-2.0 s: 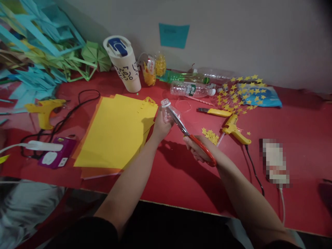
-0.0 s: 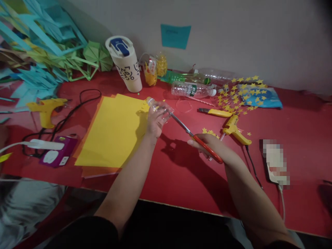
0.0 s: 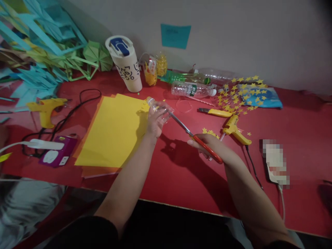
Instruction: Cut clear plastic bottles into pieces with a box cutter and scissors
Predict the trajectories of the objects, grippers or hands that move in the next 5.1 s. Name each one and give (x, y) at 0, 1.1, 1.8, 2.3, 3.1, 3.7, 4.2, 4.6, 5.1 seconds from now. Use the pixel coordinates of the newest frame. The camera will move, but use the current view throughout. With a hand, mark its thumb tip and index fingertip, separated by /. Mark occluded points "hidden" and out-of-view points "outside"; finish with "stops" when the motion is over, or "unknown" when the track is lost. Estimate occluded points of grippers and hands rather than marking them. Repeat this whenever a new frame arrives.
red-handled scissors: (195, 137) (189, 139) (188, 139) (188, 139) (188, 137) (189, 138) stops
clear plastic bottle top piece: (160, 111) (160, 109) (160, 109) (163, 109) (166, 110) stops
left hand: (164, 109)/(159, 105) (165, 106)/(160, 106) (164, 106)/(159, 105) (166, 108)/(160, 104) (172, 111)/(164, 105) (171, 111)/(163, 104) (177, 115)/(169, 107) stops
right hand: (183, 142)/(199, 148) (177, 143)/(189, 151) (177, 142)/(189, 151) (178, 142)/(188, 151) (179, 140)/(188, 150) (176, 140)/(190, 149) (179, 138)/(190, 148) (176, 139)/(191, 147) (177, 139)/(191, 148)

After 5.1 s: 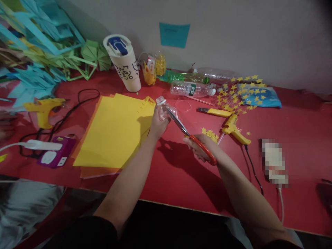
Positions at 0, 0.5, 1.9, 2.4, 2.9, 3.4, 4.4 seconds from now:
clear plastic bottle top piece: (166, 109) (167, 111) (161, 110) (157, 108) (163, 110) (162, 111) (155, 108)
left hand: (175, 115)/(167, 106) (177, 116)/(170, 107) (165, 110)/(158, 102) (161, 105)/(157, 103) (160, 105)/(163, 104) (162, 109)/(162, 107) (160, 104)/(156, 106)
right hand: (176, 139)/(191, 148) (177, 137)/(190, 146) (180, 137)/(192, 145) (182, 143)/(199, 147) (183, 138)/(194, 146) (179, 140)/(195, 146) (177, 143)/(192, 150)

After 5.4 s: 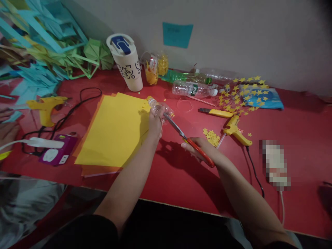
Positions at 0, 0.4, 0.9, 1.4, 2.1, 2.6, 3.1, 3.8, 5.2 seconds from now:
red-handled scissors: (188, 140) (187, 140) (187, 140) (188, 140) (189, 138) (189, 138) (190, 137) (191, 136) (193, 136)
clear plastic bottle top piece: (160, 109) (159, 108) (162, 109) (164, 109) (166, 109) (166, 109) (167, 109) (169, 110) (161, 109)
right hand: (176, 144)/(190, 151) (176, 143)/(188, 151) (177, 142)/(187, 151) (177, 141)/(189, 150) (178, 140)/(189, 150) (179, 140)/(190, 149) (178, 139)/(191, 148) (178, 137)/(192, 147) (181, 137)/(192, 147)

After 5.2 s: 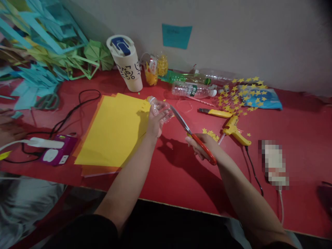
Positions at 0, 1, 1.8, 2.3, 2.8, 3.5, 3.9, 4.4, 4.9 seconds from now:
left hand: (168, 109)/(160, 105) (157, 112)/(157, 105) (163, 106)/(159, 105) (165, 107)/(161, 106) (167, 109)/(162, 107) (166, 108)/(161, 106) (170, 108)/(165, 105) (169, 109)/(163, 102) (174, 111)/(167, 107)
right hand: (180, 137)/(191, 147) (182, 143)/(199, 147) (182, 143)/(199, 148) (180, 142)/(196, 147) (179, 142)/(193, 148) (178, 141)/(190, 149) (179, 143)/(191, 149) (177, 141)/(189, 149) (180, 140)/(189, 149)

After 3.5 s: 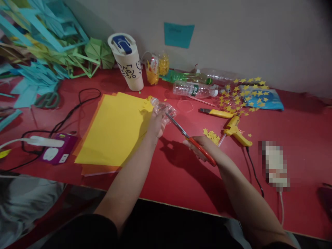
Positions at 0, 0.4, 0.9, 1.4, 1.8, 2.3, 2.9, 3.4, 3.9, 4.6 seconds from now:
left hand: (167, 108)/(162, 106) (171, 108)/(166, 105) (170, 109)/(164, 102) (175, 110)/(169, 106) (174, 110)/(167, 105) (178, 113)/(169, 107) (176, 114)/(168, 106) (177, 116)/(168, 106) (179, 118)/(170, 108) (177, 115)/(168, 106)

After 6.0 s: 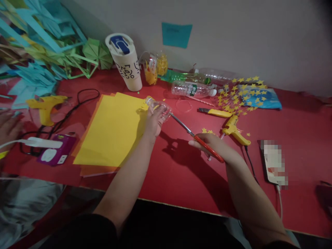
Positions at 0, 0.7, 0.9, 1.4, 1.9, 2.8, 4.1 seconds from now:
clear plastic bottle top piece: (159, 109) (161, 110) (161, 110) (161, 110) (161, 110) (164, 109) (168, 110)
left hand: (164, 105)/(158, 104) (166, 105)/(160, 105) (166, 105)/(160, 105) (166, 105)/(160, 105) (166, 105)/(160, 104) (170, 107)/(162, 104) (176, 112)/(168, 106)
right hand: (184, 142)/(200, 147) (179, 143)/(195, 148) (179, 142)/(195, 147) (179, 142)/(195, 147) (179, 140)/(192, 149) stops

